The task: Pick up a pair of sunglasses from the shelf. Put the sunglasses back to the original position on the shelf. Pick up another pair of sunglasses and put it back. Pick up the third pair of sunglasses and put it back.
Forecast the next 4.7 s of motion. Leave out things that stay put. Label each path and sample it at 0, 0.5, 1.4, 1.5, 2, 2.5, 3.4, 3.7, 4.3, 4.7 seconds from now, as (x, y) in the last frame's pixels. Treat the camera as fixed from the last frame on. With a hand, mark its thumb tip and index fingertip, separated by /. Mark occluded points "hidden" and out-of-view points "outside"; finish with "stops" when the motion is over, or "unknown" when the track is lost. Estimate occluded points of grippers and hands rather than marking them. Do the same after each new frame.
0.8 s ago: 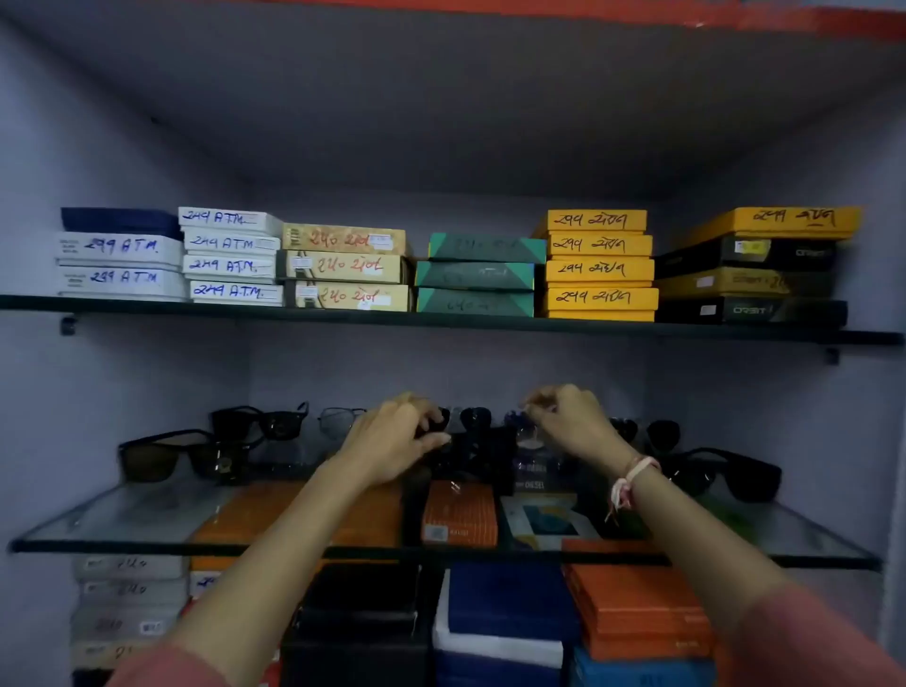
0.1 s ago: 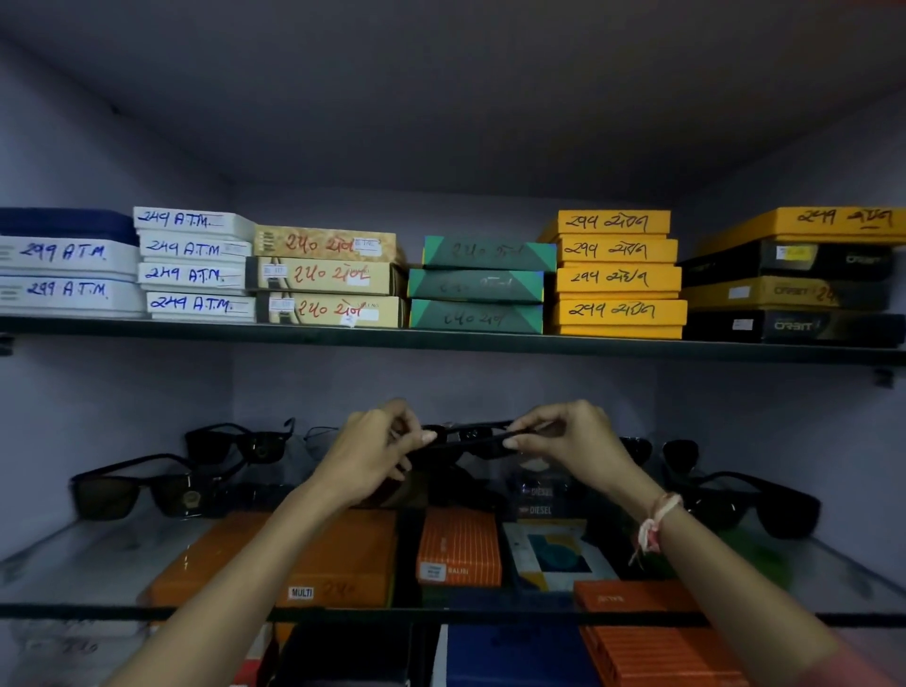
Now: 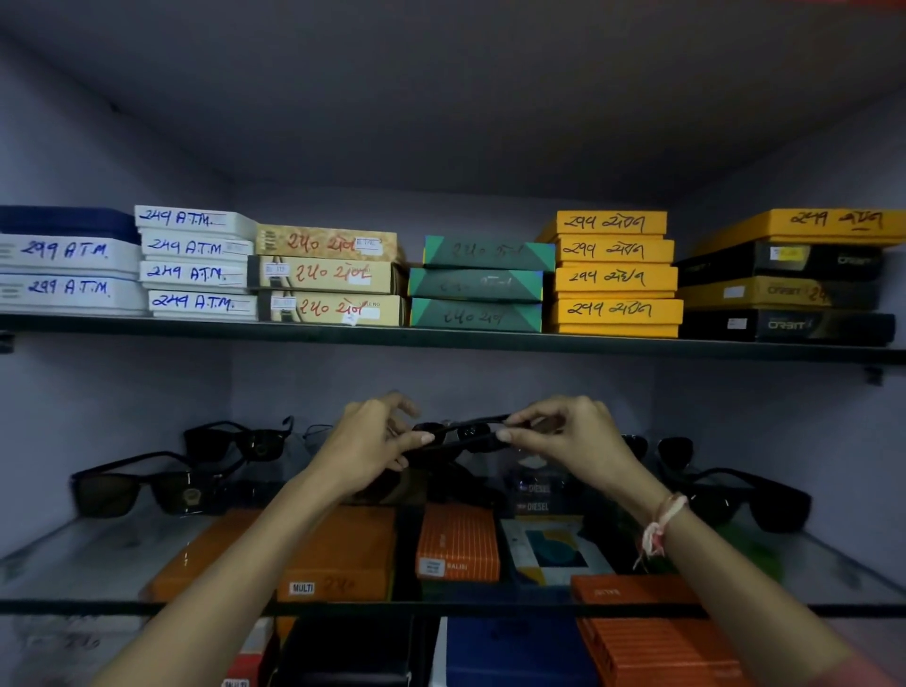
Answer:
black sunglasses: (462, 438) (511, 437) (589, 496) (587, 495) (622, 492) stops
dark thin-framed sunglasses: (456, 483) (456, 483) (456, 483) (456, 483) (453, 478) (395, 474) (448, 487) (451, 492) stops
brown-tinted sunglasses: (382, 482) (382, 482) (382, 482) (382, 482) (382, 482) (382, 482) hidden hidden (373, 442) (369, 454)
left hand: (430, 436)/(419, 423) (477, 422)/(459, 421) (543, 461)/(525, 466) (547, 461)/(527, 466) (408, 463)/(375, 438) (372, 442)/(349, 444) (414, 459)/(391, 468) (416, 465)/(390, 475) (349, 450)/(330, 444) (327, 464)/(316, 453)
right hand: (501, 432)/(508, 427) (554, 425)/(563, 422) (639, 467)/(676, 469) (635, 468)/(668, 465) (472, 465)/(516, 465) (435, 466)/(446, 466) (490, 459)/(523, 465) (497, 457)/(522, 459) (450, 415)/(461, 424) (373, 435)/(384, 434)

